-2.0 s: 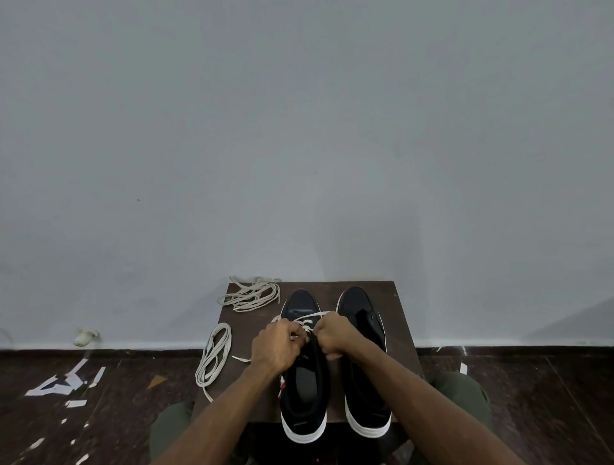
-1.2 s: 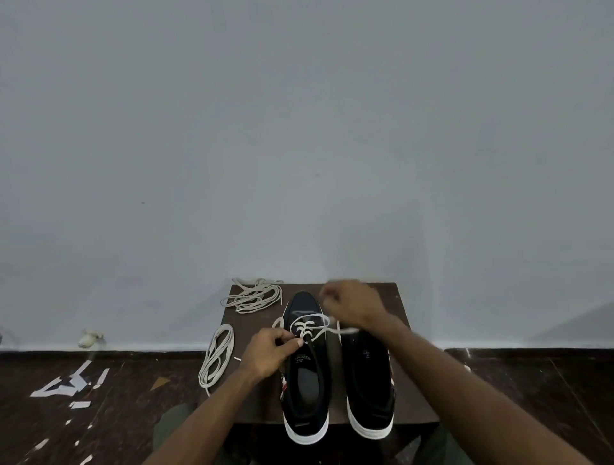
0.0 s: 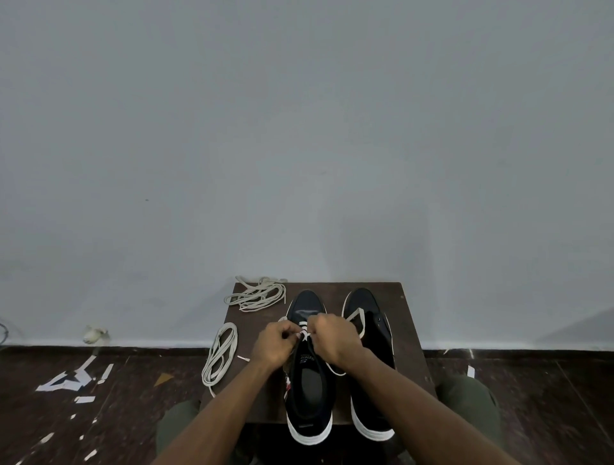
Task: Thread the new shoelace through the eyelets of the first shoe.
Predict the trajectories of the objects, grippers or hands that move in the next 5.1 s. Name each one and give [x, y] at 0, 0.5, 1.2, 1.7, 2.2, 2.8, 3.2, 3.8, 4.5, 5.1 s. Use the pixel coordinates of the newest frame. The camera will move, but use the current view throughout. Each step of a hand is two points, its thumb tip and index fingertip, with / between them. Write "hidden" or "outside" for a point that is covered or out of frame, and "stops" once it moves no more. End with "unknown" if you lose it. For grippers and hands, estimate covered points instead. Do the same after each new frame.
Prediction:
white shoelace: [306, 331] [308, 330] [309, 330] [310, 330] [323, 302] [298, 330] [304, 324] [317, 308] [309, 327] [307, 327]
left hand: [299, 336]/[304, 336] [297, 334]/[302, 334] [293, 337]/[296, 333] [291, 330]/[296, 330] [326, 304]/[338, 309] [280, 303]/[288, 311] [303, 291]/[313, 291] [311, 315]/[318, 321] [306, 326]/[298, 334] [290, 343]/[290, 355]
right hand: [317, 332]/[313, 329] [320, 335]/[310, 330] [323, 337]/[321, 336] [320, 340]/[321, 337] [322, 268]/[315, 257] [349, 305]/[338, 304] [325, 311]/[322, 320] [345, 283]/[341, 285] [321, 332]/[310, 309] [313, 329]/[312, 334]

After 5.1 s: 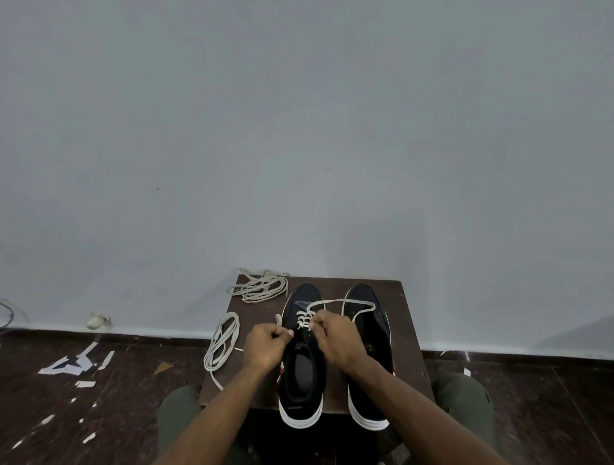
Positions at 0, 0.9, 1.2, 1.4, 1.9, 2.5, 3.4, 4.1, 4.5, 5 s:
white shoelace: [308, 317] [309, 310] [309, 309] [308, 308] [276, 313] [290, 322] [287, 331] [287, 324] [283, 295] [300, 322]
left hand: [291, 333]/[291, 344] [285, 333]/[290, 337] [287, 326]/[287, 335] [286, 327]/[287, 332] [236, 230]/[238, 219] [275, 288]/[284, 296] [282, 324]/[278, 336] [282, 300]/[285, 299] [296, 239]/[300, 234] [307, 307]/[314, 305]
right hand: [314, 320]/[313, 325] [297, 329]/[300, 324] [296, 327]/[299, 322] [296, 334]/[301, 334] [297, 354]/[320, 351] [302, 351]/[324, 351] [309, 350]/[321, 347] [305, 352]/[321, 354] [273, 300]/[277, 292] [327, 260]/[321, 275]

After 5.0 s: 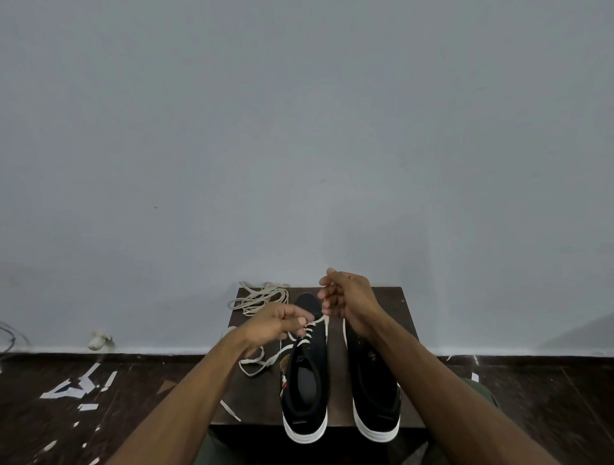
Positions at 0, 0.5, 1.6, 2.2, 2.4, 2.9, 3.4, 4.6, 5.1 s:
white shoelace: [301, 334] [305, 334] [299, 323] [308, 328] [307, 324] [308, 320] [308, 322] [316, 332] [306, 333]
left hand: [307, 318]/[315, 316] [308, 316]/[313, 319] [269, 283]/[261, 276] [301, 323]/[309, 311] [302, 336]/[305, 336] [307, 359]/[306, 355] [301, 352]/[306, 342] [299, 347]/[300, 347] [285, 354]/[291, 360]
right hand: [325, 271]/[320, 285] [316, 283]/[312, 299] [309, 334]/[306, 330] [319, 349]/[317, 351] [323, 350]/[317, 355] [324, 350]/[316, 357] [322, 347]/[315, 353] [351, 296]/[346, 306] [321, 347]/[321, 346]

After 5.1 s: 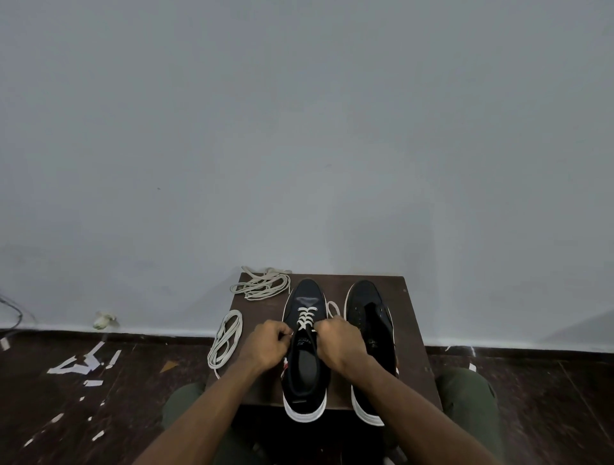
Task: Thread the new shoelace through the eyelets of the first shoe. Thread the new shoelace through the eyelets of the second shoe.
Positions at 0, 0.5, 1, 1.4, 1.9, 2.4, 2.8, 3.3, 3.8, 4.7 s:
black sneaker with white sole: [305, 352] [305, 353] [305, 353] [305, 353] [305, 353] [305, 355] [306, 358] [304, 355] [307, 331] [298, 324]
white shoelace: [307, 318] [305, 319] [306, 311] [306, 298] [303, 335] [305, 347] [306, 343] [305, 335] [304, 308] [304, 308]
white shoelace: [225, 340] [225, 340] [225, 340] [225, 340] [225, 340] [225, 340] [225, 340] [225, 340] [225, 340] [273, 280]
left hand: [286, 338]/[291, 345] [284, 330]/[286, 328] [303, 233]/[309, 249] [297, 235]/[311, 235] [295, 342]/[295, 337] [298, 350]/[292, 354] [297, 349]/[299, 358] [291, 363]/[287, 359] [263, 336]/[261, 330] [262, 289]/[268, 284]
right hand: [322, 333]/[322, 332] [320, 338]/[317, 337] [310, 266]/[308, 275] [310, 263]/[304, 269] [301, 357]/[300, 373] [314, 349]/[313, 347] [310, 344]/[311, 349] [295, 379]/[304, 373] [304, 372]/[307, 356] [283, 366]/[286, 349]

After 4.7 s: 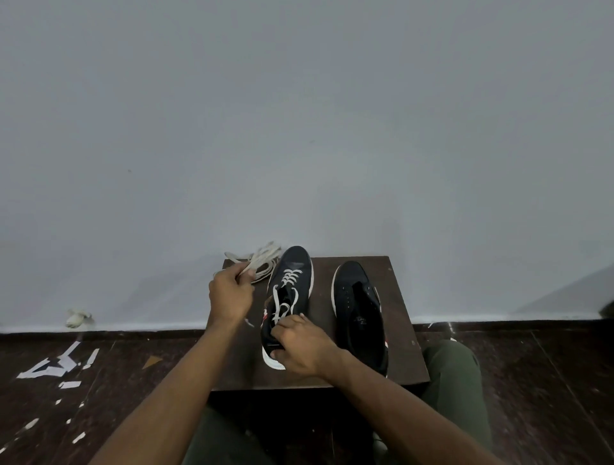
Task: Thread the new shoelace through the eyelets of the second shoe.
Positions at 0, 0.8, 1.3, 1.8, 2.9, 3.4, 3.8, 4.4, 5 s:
white shoelace: [260, 261] [366, 246] [366, 230] [368, 202] [386, 242] [386, 248] [380, 248] [375, 259] [375, 267]
left hand: [248, 271]/[254, 267] [359, 243]/[361, 244] [373, 208]/[374, 210] [338, 201]/[337, 208] [352, 219]/[345, 227] [356, 221]/[351, 228] [340, 218]/[334, 224] [323, 216]/[319, 222] [347, 237]/[345, 242]
right hand: [273, 348]/[275, 331] [353, 268]/[354, 271] [370, 232]/[377, 210] [391, 248]/[387, 249] [386, 230]/[382, 237] [359, 229]/[361, 237] [367, 251]/[369, 236] [392, 284]/[390, 286] [357, 260]/[356, 248]

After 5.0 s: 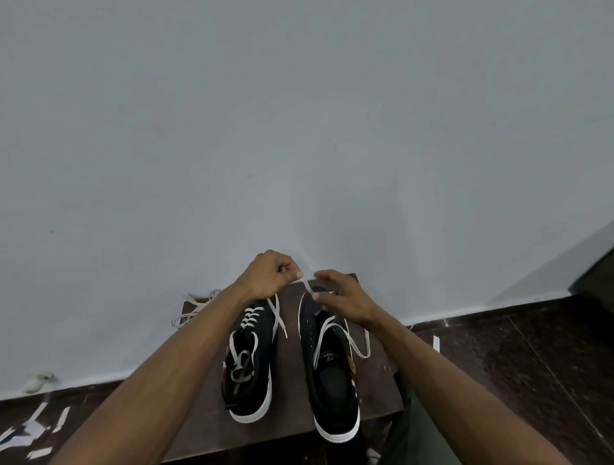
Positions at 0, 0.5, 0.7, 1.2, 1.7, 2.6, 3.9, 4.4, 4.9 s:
white shoelace: [324, 312] [336, 300] [333, 308] [335, 314] [329, 321] [318, 276] [328, 292] stops
left hand: [300, 272]/[299, 278] [269, 275]/[268, 281] [285, 281]/[285, 286] [306, 299]/[305, 305] [310, 312]/[309, 320] [295, 269]/[298, 277] [314, 318]/[328, 318] [323, 319]/[331, 316] [302, 311]/[309, 309]
right hand: [314, 295]/[313, 280] [370, 305]/[368, 310] [349, 311]/[351, 296] [339, 310]/[338, 320] [336, 327]/[339, 334] [320, 272]/[324, 264] [342, 314]/[339, 318] [338, 313]/[337, 316] [317, 314]/[313, 308]

